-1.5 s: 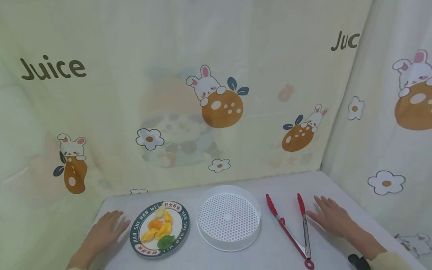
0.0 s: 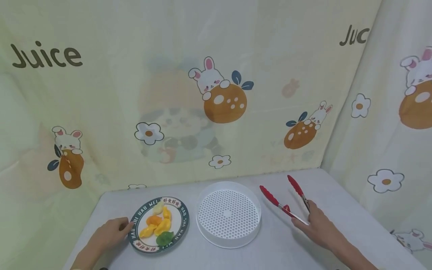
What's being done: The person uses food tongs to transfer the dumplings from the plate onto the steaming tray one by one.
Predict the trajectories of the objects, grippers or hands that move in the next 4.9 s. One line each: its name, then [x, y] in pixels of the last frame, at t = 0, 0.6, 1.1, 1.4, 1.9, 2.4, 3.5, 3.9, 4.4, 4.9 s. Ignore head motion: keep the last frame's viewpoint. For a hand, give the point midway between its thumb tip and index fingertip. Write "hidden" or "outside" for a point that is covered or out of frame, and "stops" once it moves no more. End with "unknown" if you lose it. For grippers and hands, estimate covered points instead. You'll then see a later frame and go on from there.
red-tipped metal tongs: [296, 209] [289, 204] [282, 204] [276, 207] [264, 211] [244, 216] [209, 231] [201, 241] [198, 244] [196, 243]
right hand: [303, 208] [297, 206] [289, 206] [284, 208] [271, 214] [253, 218] [220, 233] [210, 243] [207, 246] [206, 247]

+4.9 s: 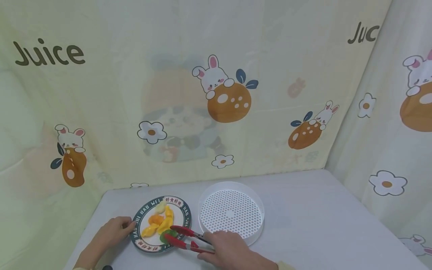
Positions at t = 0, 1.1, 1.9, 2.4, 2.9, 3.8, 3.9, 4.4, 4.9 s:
red-tipped metal tongs: [198, 243] [203, 226] [215, 225] [225, 224] [235, 220] [244, 219] [244, 219] [244, 219] [244, 213]
green dumpling: [168, 235] [171, 216] [184, 214] [194, 212] [205, 206] [219, 210] stops
right hand: [208, 247] [212, 229] [225, 230] [234, 226] [245, 223] [255, 224] [255, 224] [256, 224] [255, 216]

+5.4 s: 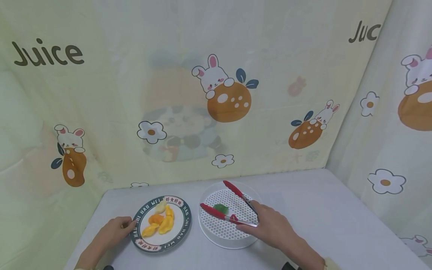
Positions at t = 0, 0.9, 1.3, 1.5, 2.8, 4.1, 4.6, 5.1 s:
red-tipped metal tongs: [240, 210] [216, 218] [202, 224] [199, 225] [189, 226] [191, 221] [198, 222] [205, 222]
yellow dumpling: [167, 225] [167, 225] [167, 225] [167, 225] [173, 221] [174, 215] [180, 216] [184, 214]
right hand: [250, 213] [227, 221] [213, 224] [210, 225] [201, 229] [203, 225] [208, 225] [215, 225]

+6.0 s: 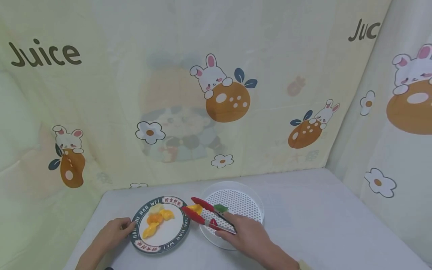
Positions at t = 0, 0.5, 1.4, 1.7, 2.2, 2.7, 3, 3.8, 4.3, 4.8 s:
red-tipped metal tongs: [215, 219] [223, 216] [239, 211] [244, 209] [247, 209] [249, 206] [245, 202] [235, 206] [224, 210] [211, 215]
yellow dumpling: [195, 209] [205, 206] [225, 201] [230, 199] [235, 200] stops
right hand: [225, 222] [233, 220] [250, 214] [255, 212] [258, 212] [259, 211] [257, 207] [247, 210] [236, 213] [222, 218]

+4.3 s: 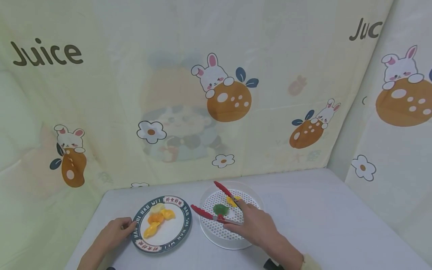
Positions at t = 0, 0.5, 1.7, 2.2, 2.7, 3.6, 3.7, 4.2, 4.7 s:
red-tipped metal tongs: [225, 210] [212, 215] [189, 220] [189, 218] [188, 213] [198, 214] [201, 214] [213, 212] [221, 210]
yellow dumpling: [168, 214] [168, 214] [168, 214] [169, 212] [167, 203] [174, 201] [176, 201] [188, 197] [197, 193]
right hand: [238, 212] [224, 217] [204, 223] [202, 221] [202, 216] [210, 215] [212, 216] [223, 214] [231, 212]

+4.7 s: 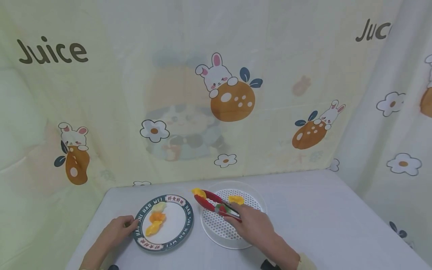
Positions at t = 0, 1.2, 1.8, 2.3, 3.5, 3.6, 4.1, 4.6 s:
red-tipped metal tongs: [223, 209] [240, 202] [236, 195] [237, 197] [219, 201] [216, 202] [202, 205] [196, 204]
yellow dumpling: [199, 193] [220, 191] stops
right hand: [233, 212] [251, 207] [250, 201] [251, 201] [232, 203] [229, 205] [215, 207] [207, 206]

